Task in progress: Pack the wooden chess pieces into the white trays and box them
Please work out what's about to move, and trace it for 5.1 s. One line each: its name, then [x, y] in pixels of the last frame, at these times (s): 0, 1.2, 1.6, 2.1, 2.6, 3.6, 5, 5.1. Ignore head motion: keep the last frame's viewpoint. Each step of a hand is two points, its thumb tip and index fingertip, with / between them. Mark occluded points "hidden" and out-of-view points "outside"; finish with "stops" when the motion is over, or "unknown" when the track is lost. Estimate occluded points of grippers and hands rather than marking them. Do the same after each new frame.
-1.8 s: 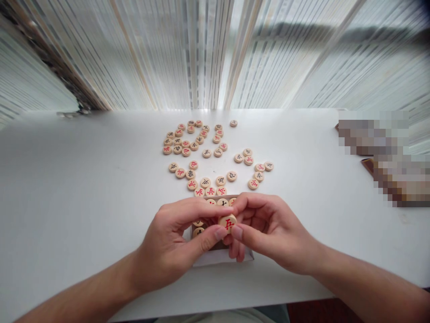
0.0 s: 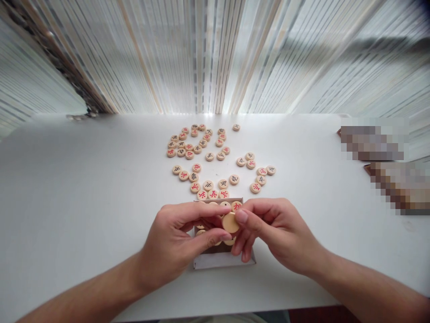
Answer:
round wooden chess piece with red 兵: [231, 223] [233, 231] [232, 225] [230, 222] [240, 223] [242, 239] stops
left hand: [230, 237]/[235, 212] [233, 243]/[242, 222] [229, 236]/[237, 214] [232, 231]/[234, 215] [222, 216]/[227, 213] [219, 217]/[226, 221] [207, 202]/[213, 208] [204, 199]/[211, 207]
right hand: [233, 220]/[232, 238] [228, 249]/[237, 238] [230, 246]/[234, 233] [233, 233]/[229, 218] [244, 230]/[243, 227] [247, 246]/[251, 251] [256, 179]/[260, 190] [257, 179]/[260, 191]

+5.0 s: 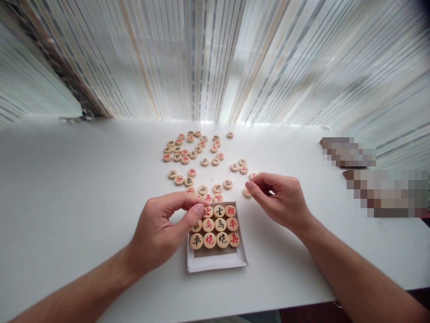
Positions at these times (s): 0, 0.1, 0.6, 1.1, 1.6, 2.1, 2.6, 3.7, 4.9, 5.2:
round wooden chess piece with red 兵: [218, 198] [218, 198] [218, 198] [218, 198] [218, 198] [225, 197] [242, 201] [225, 224] [223, 228] [222, 228]
left hand: [203, 205]/[208, 211] [200, 203]/[206, 211] [199, 199]/[205, 197] [202, 203]/[209, 205] [203, 204]/[210, 205] [203, 202]/[209, 204] [202, 203]/[208, 204] [212, 217]/[219, 213] [223, 227]/[228, 231] [222, 228]/[229, 233]
right hand: [248, 184]/[252, 195] [249, 184]/[252, 195] [244, 189]/[248, 200] [236, 204]/[225, 197] [231, 210]/[217, 201] [231, 204]/[221, 204] [247, 205]/[233, 201] [224, 236]/[220, 218] [221, 246]/[218, 214] [221, 240]/[217, 215]

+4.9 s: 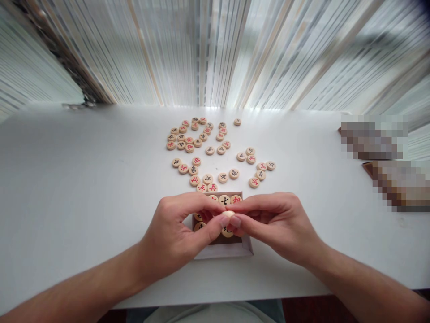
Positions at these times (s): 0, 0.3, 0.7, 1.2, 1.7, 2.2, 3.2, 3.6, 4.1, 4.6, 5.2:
round wooden chess piece with red 兵: [228, 217] [228, 217] [229, 215] [232, 212] [233, 224] [234, 219] [236, 224] [233, 215] [231, 213] [233, 210] [231, 209]
left hand: [228, 216]/[234, 220] [227, 217]/[234, 223] [226, 215]/[233, 203] [235, 227]/[240, 205] [233, 235]/[248, 217] [234, 229]/[248, 208] [234, 236]/[254, 217] [228, 227]/[239, 209] [227, 221]/[238, 211] [226, 217]/[235, 201] [231, 221]/[235, 199]
right hand: [226, 235]/[224, 202] [226, 229]/[223, 204] [232, 215]/[224, 202] [232, 233]/[221, 206] [226, 237]/[236, 226] [236, 223]/[233, 221] [230, 237]/[240, 232] [229, 236]/[228, 226] [235, 221]/[230, 211] [232, 220]/[229, 204] [236, 223]/[231, 200]

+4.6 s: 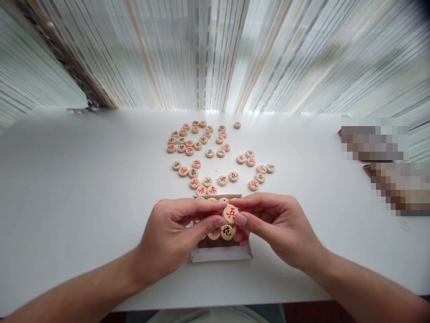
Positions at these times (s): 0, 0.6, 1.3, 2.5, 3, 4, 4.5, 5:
round wooden chess piece with red 兵: [231, 214] [230, 212] [231, 215] [236, 229] [236, 225] [233, 216] [240, 216] [243, 236]
left hand: [225, 220]/[234, 204] [230, 224]/[234, 202] [226, 229]/[235, 203] [232, 235]/[247, 219] [231, 234]/[245, 215] [229, 225]/[237, 208] [222, 213]/[231, 213] [220, 211]/[229, 213]
right hand: [230, 223]/[227, 207] [234, 226]/[228, 203] [236, 215]/[235, 229] [229, 243]/[240, 234] [237, 239]/[238, 229] [232, 229]/[228, 209] [240, 223]/[241, 213] [247, 241]/[251, 241]

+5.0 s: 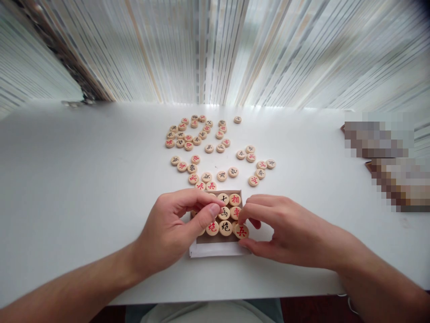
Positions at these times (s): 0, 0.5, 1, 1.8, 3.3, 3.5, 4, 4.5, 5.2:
left hand: [218, 207]/[227, 209] [219, 207]/[228, 210] [218, 206]/[225, 210] [195, 178]/[198, 186] [198, 183]/[200, 189] [200, 183]/[202, 189] [200, 185]/[202, 191] [201, 187]/[203, 192] [205, 189]/[209, 197]
right hand: [246, 236]/[250, 237] [245, 233]/[247, 239] [245, 234]/[246, 238] [257, 171]/[271, 188] [265, 166]/[261, 170] [268, 166]/[263, 169] [279, 164]/[269, 162] [264, 179]/[256, 173] [253, 177]/[252, 166]

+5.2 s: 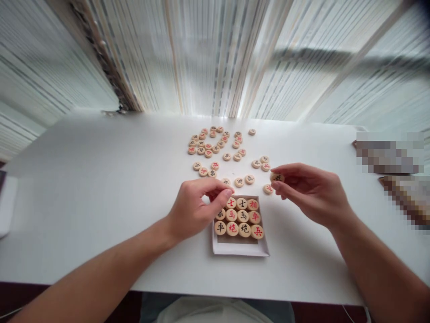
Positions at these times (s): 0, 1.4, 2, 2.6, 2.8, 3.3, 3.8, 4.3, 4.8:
round wooden chess piece with black 卒: [277, 179] [239, 197] [240, 199] [240, 198] [241, 197] [243, 201] [245, 209] [249, 211] [245, 204]
left hand: [231, 191]/[233, 199] [237, 198]/[243, 194] [236, 199]/[243, 197] [239, 201]/[244, 190] [241, 202]/[248, 189] [241, 210]/[251, 193] [248, 222]/[257, 203] [241, 220]/[256, 200] [241, 214]/[251, 197]
right hand: [272, 184]/[270, 174] [237, 205]/[238, 198] [236, 209]/[238, 199] [239, 204]/[242, 204] [242, 200]/[238, 195] [239, 216]/[238, 201] [241, 213]/[249, 213] [240, 227]/[249, 213] [242, 217]/[240, 209]

